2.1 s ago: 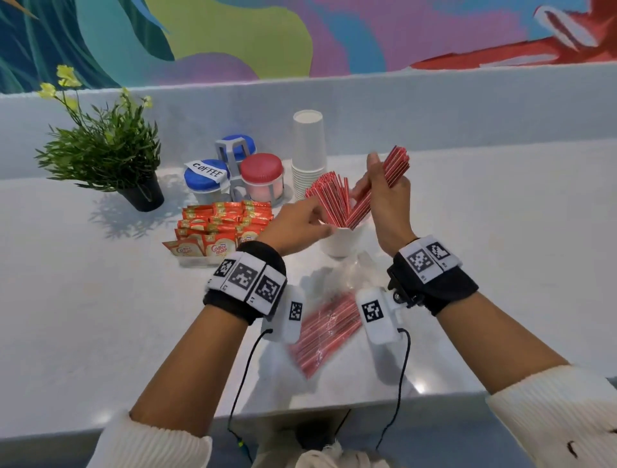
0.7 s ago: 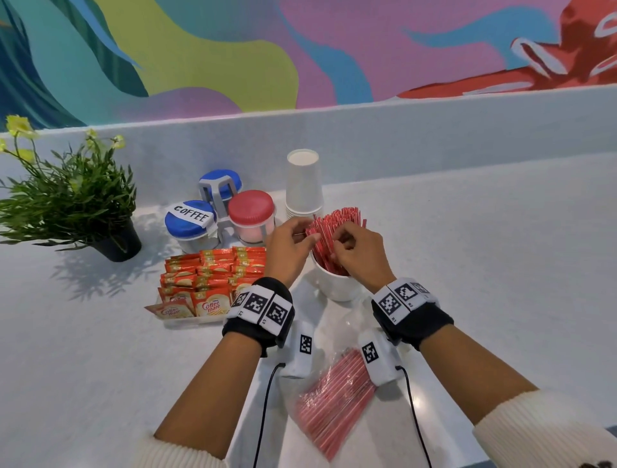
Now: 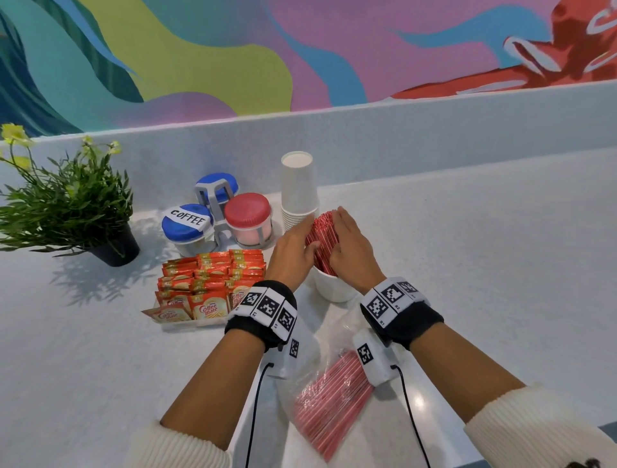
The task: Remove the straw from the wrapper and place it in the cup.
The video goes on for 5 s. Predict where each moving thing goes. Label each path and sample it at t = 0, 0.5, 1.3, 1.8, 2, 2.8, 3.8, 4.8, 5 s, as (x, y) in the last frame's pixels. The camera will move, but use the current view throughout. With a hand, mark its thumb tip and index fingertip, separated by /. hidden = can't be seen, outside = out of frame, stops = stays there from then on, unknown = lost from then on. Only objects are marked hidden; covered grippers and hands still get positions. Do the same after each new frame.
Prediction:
clear plastic straw bag: (334, 389) (334, 389) (351, 389) (348, 383) (347, 375) (342, 381) (351, 378) (340, 378) (340, 378)
bunch of red straws: hidden hidden hidden hidden hidden (361, 337) (392, 292) (359, 219) (336, 234)
left hand: (317, 240)/(313, 212) (319, 241)/(294, 206) (346, 398)/(321, 366) (341, 378)/(326, 362) (359, 383)/(339, 355) (340, 369)/(327, 364) (337, 383)/(337, 334) (308, 255)/(305, 251) (300, 248)/(302, 246)
right hand: (337, 243)/(334, 209) (361, 234)/(362, 201) (371, 353)/(366, 360) (355, 363)/(344, 354) (356, 351)/(347, 340) (368, 319)/(366, 323) (372, 270)/(374, 278) (353, 176)/(354, 213) (316, 206)/(321, 234)

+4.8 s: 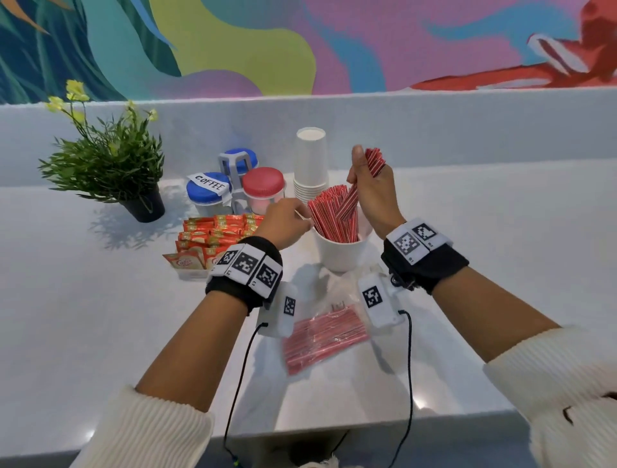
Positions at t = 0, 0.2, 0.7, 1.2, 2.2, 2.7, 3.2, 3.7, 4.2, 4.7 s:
clear plastic straw bag: (328, 331) (328, 331) (328, 331) (328, 331) (328, 331) (328, 331) (342, 324) (341, 319) (343, 325) (348, 323)
bunch of red straws: (359, 185) (338, 200) hidden hidden hidden hidden hidden hidden hidden hidden
left hand: (311, 219)/(310, 217) (306, 214)/(308, 213) (306, 199)/(315, 196) (312, 186)/(320, 195) (322, 201)/(324, 184) (301, 219)/(295, 207) (332, 340)/(312, 300) (331, 318)/(325, 304) (353, 325)/(338, 306) (350, 325)/(341, 318)
right hand: (357, 145)/(354, 179) (322, 172)/(324, 199) (315, 207)/(322, 213) (316, 223)/(323, 215) (335, 210)/(349, 180) (375, 219)/(381, 215) (374, 275)/(373, 291) (363, 315)/(356, 319) (367, 311)/(360, 316) (373, 303)/(370, 299)

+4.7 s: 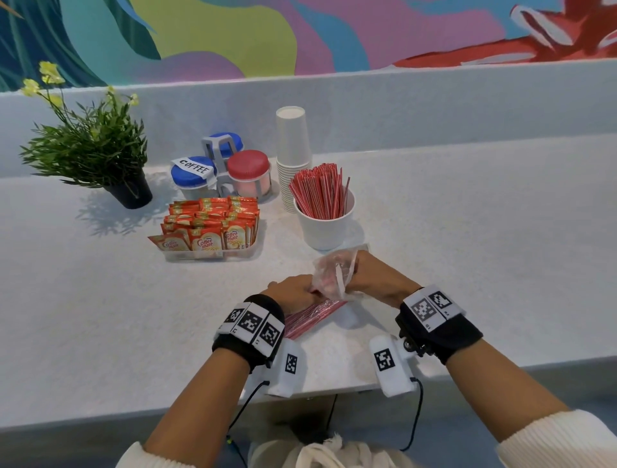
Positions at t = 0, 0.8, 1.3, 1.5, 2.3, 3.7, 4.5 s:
bunch of red straws: hidden (372, 236) (356, 242) (358, 219) hidden hidden hidden
left hand: (332, 298)/(325, 293) (318, 279)/(309, 275) (319, 299)/(319, 251) (321, 262)/(312, 235) (287, 195)/(299, 174) (304, 189)/(303, 160) (305, 195)/(288, 165)
right hand: (346, 271)/(341, 265) (360, 231)/(357, 245) (345, 246)/(355, 253) (346, 219)/(352, 235) (306, 210)/(315, 213) (309, 198)/(327, 159) (331, 184)/(341, 155)

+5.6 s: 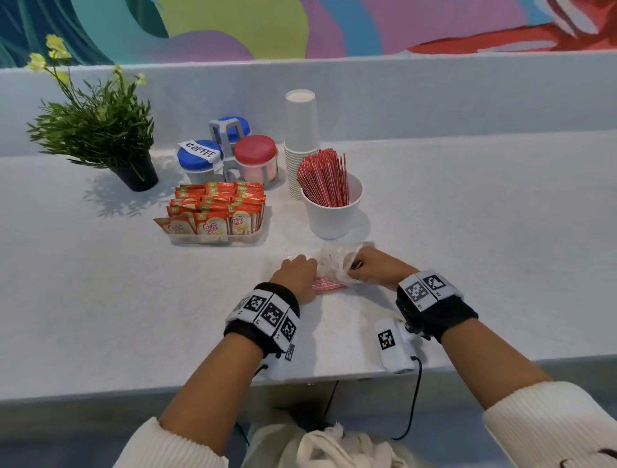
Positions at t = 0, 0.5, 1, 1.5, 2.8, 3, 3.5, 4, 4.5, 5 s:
clear plastic straw bag: (330, 270) (332, 266) (330, 267) (334, 265) (330, 257) (336, 254) (325, 257) (321, 255) (328, 263) (329, 272)
bunch of red straws: hidden hidden hidden hidden (345, 241) (345, 244) (348, 236) (344, 224) (380, 223) (365, 246)
left hand: (312, 289)/(311, 275) (309, 275)/(307, 266) (307, 279)/(301, 273) (311, 271)/(310, 277) (312, 257)/(311, 265) (334, 267)/(325, 261) (316, 257)/(312, 258) (328, 252)/(321, 252) (312, 262)/(307, 252) (326, 287)/(334, 263)
right hand: (350, 275)/(354, 282) (351, 274)/(335, 264) (346, 272)/(346, 279) (343, 257)/(338, 263) (370, 222)/(367, 224) (361, 232)/(359, 232) (354, 214)/(361, 221) (335, 210)/(339, 220) (380, 185)/(377, 209) (345, 217)/(351, 232)

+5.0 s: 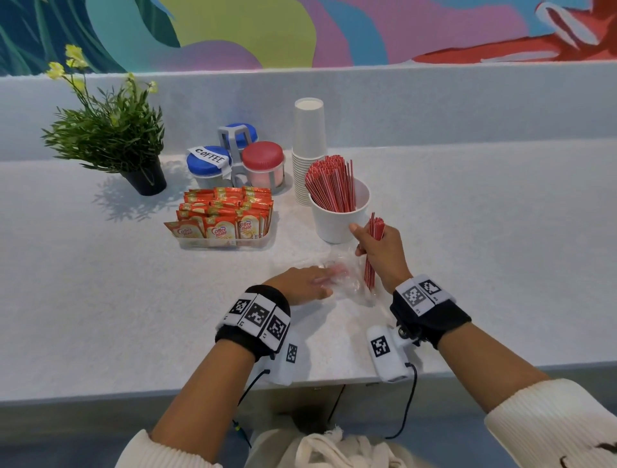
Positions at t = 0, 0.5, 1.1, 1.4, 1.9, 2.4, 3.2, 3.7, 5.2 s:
clear plastic straw bag: (337, 276) (322, 273) (322, 273) (322, 273) (322, 273) (322, 273) (322, 273) (322, 273) (336, 276)
bunch of red straws: (373, 251) (373, 177) (336, 183) hidden hidden hidden hidden hidden hidden
bunch of red straws: hidden (312, 275) (312, 275) (312, 275) (312, 275) (312, 275) (312, 275) (312, 275) (321, 285)
left hand: (333, 291)/(341, 267) (324, 195)/(324, 195) (314, 185)/(309, 181) (307, 166)/(314, 171) (316, 167)/(315, 159) (318, 175)/(308, 158) (312, 176)/(315, 153) (319, 185)/(313, 155) (318, 281)/(315, 276)
right hand: (352, 222)/(359, 237) (362, 127)/(361, 166) (325, 168)/(330, 187) (317, 192)/(328, 191) (324, 194)/(327, 187) (331, 171)/(339, 157) (321, 189)/(334, 148) (330, 181)/(332, 152) (354, 277)/(338, 263)

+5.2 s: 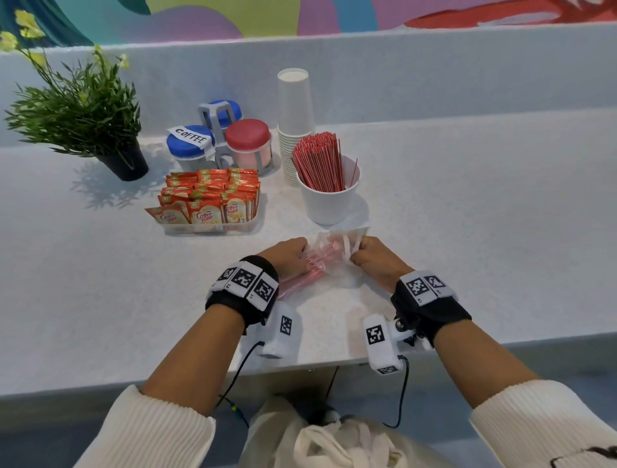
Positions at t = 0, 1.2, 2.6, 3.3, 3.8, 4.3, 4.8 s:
clear plastic straw bag: (326, 259) (341, 255) (344, 240) (342, 245) (355, 252) (341, 241) (341, 241)
bunch of red straws: (310, 268) (332, 258) (376, 224) (391, 216) (377, 179) (373, 197) (322, 137)
left hand: (308, 264)/(306, 259) (316, 269)/(313, 263) (307, 238)/(303, 226) (311, 263)/(305, 232) (330, 271)/(324, 230) (327, 205)/(316, 197) (293, 160)/(285, 156)
right hand: (346, 259)/(329, 245) (352, 267)/(340, 261) (389, 202)/(390, 205) (372, 210)/(371, 221) (354, 182)/(354, 186) (359, 210)/(362, 211) (309, 156)/(311, 149)

